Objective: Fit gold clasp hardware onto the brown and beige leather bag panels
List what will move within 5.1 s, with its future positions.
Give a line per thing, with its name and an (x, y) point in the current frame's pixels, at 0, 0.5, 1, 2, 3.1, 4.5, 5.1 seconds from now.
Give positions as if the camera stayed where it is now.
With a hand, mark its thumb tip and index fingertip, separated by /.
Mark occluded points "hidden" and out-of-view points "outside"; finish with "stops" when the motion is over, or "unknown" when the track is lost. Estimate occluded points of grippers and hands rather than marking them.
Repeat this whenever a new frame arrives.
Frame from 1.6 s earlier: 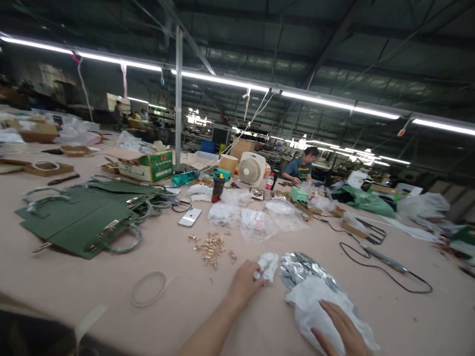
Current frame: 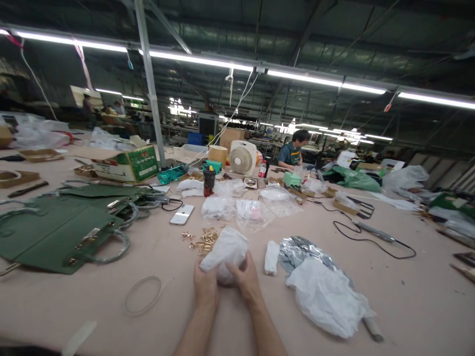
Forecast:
white tissue paper wrapper: (225, 253) (237, 246) (238, 234) (246, 202) (194, 249) (268, 248) (325, 293)
left hand: (220, 260)/(208, 257) (216, 237)/(216, 232) (224, 210)/(226, 215) (224, 189)/(228, 186) (182, 264)/(185, 254) (214, 272)/(220, 260) (249, 307)/(253, 302)
right hand: (230, 262)/(236, 250) (253, 248)/(251, 243) (256, 246)/(255, 239) (238, 251)/(245, 239) unknown

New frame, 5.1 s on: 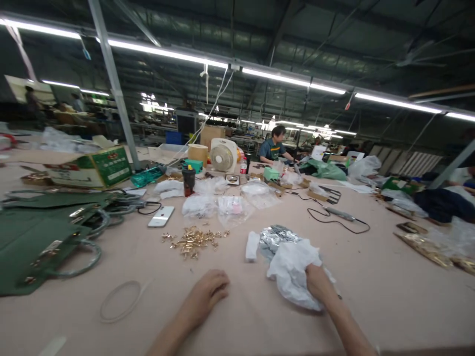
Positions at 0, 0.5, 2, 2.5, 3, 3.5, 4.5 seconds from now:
white tissue paper wrapper: (252, 246) (252, 246) (213, 264) (218, 270) (212, 263) (216, 249) (225, 235)
left hand: (225, 292)/(229, 287) (206, 259)/(206, 249) (199, 259)/(199, 243) (199, 274)/(200, 267) (179, 270)/(184, 261) (195, 250)/(198, 238) (220, 216)/(221, 213)
right hand: (310, 273)/(303, 276) (280, 243)/(280, 234) (220, 251)/(216, 254) unknown

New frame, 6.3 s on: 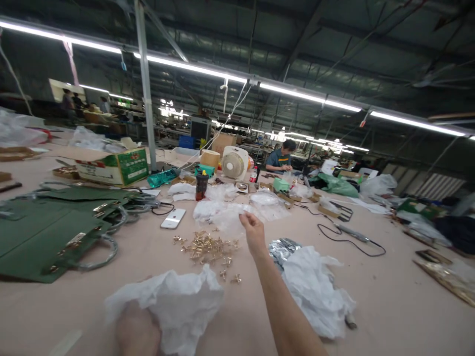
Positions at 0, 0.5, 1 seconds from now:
white tissue paper wrapper: hidden (250, 291) (315, 285)
right hand: (241, 217)/(239, 216) (261, 333)/(265, 295) (313, 315)/(329, 286)

